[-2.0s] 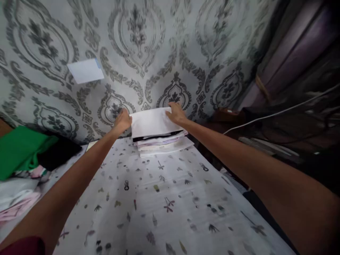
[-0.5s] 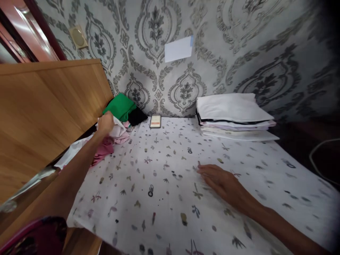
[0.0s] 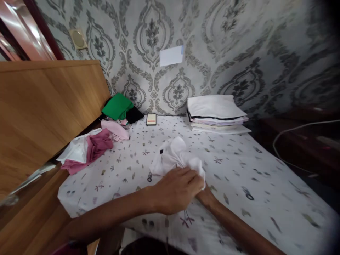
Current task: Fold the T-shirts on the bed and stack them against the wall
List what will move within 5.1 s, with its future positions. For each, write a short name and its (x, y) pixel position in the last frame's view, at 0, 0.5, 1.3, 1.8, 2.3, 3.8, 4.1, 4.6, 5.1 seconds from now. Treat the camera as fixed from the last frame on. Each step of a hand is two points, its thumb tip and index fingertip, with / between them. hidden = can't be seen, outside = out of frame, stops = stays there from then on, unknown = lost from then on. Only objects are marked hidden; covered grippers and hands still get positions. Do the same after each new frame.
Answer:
white T-shirt with plaid letters: (177, 159) (189, 181) (192, 188) (198, 184) (209, 174) (183, 167) (207, 86) (198, 159) (193, 165)
left hand: (199, 188)/(203, 194) (162, 176)/(169, 173) (164, 174)/(164, 175) (169, 188)/(166, 184) (148, 167)/(143, 165) (122, 124)/(117, 123) (111, 42)/(108, 35) (134, 165)/(132, 155) (142, 175)/(139, 168)

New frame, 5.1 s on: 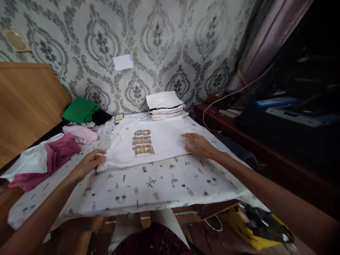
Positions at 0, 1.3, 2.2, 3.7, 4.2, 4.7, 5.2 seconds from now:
white T-shirt with plaid letters: (151, 142) (161, 156) (157, 152) (160, 158) stops
left hand: (109, 157)/(106, 155) (107, 139)/(108, 137) (132, 178)/(134, 169) (139, 140)/(138, 134) (123, 128)/(121, 126) (125, 125)/(125, 124) (121, 134)/(120, 130)
right hand: (187, 146)/(183, 138) (132, 181)/(130, 181) (214, 180)/(212, 177) (165, 140)/(162, 136) (180, 123)/(176, 123) (181, 122)/(179, 122) (192, 130)/(190, 130)

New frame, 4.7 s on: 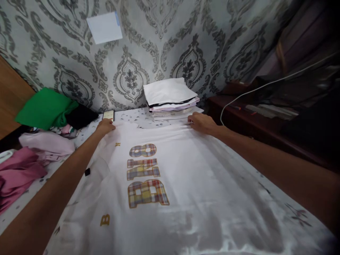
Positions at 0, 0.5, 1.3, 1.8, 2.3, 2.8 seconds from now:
white T-shirt with plaid letters: (165, 181) (164, 195) (163, 195) (162, 192) stops
left hand: (113, 129)/(113, 127) (99, 155)/(100, 144) (86, 186)/(98, 179) (103, 160)/(100, 148) (104, 160)/(101, 147) (114, 189)/(115, 161)
right hand: (193, 123)/(189, 123) (214, 140)/(209, 139) (217, 149)/(210, 148) (190, 151)/(186, 142) (208, 142)/(207, 133) (151, 182)/(141, 167)

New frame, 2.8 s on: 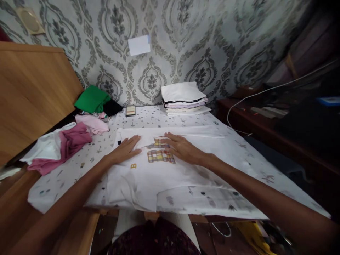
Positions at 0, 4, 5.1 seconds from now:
white T-shirt with plaid letters: (171, 159) (174, 148) (176, 146)
left hand: (140, 150)/(140, 137) (113, 153)/(111, 152) (130, 135)/(129, 134)
right hand: (166, 148)/(159, 140) (237, 149)/(236, 143) (236, 150)/(234, 144)

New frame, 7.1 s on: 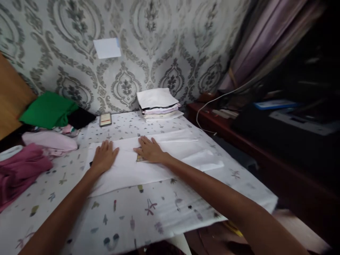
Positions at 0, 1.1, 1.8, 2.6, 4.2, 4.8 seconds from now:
left hand: (117, 149)/(111, 142) (133, 160)/(129, 150) (84, 180)/(88, 174) (65, 207)/(66, 208) unknown
right hand: (135, 149)/(138, 140) (154, 161)/(151, 148) (169, 171)/(166, 155) (117, 197)/(110, 181) unknown

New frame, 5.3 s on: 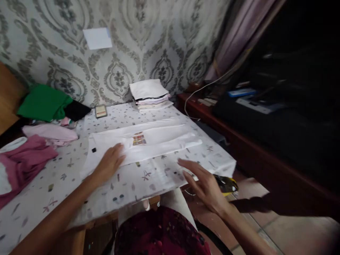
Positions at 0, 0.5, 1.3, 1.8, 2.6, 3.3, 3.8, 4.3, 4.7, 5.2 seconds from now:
white T-shirt with plaid letters: (146, 142) (146, 142) (146, 142) (152, 142) (152, 139) (164, 136) (167, 137) stops
left hand: (131, 155)/(132, 146) (120, 158)/(120, 148) (187, 152)/(190, 146) (100, 132)/(101, 130) (103, 128)/(99, 126) (153, 117)/(148, 118) (153, 120)/(150, 123) (155, 145)/(154, 135) (139, 129)/(137, 125) (143, 155)/(143, 144)
right hand: (192, 183)/(183, 173) (205, 141)/(200, 139) (202, 138)/(203, 136) (146, 162)/(143, 160) (105, 158)/(101, 156) (163, 152)/(163, 151) (165, 147)/(167, 145) (162, 134)/(158, 131) (148, 130)/(147, 123) (144, 139)/(141, 135)

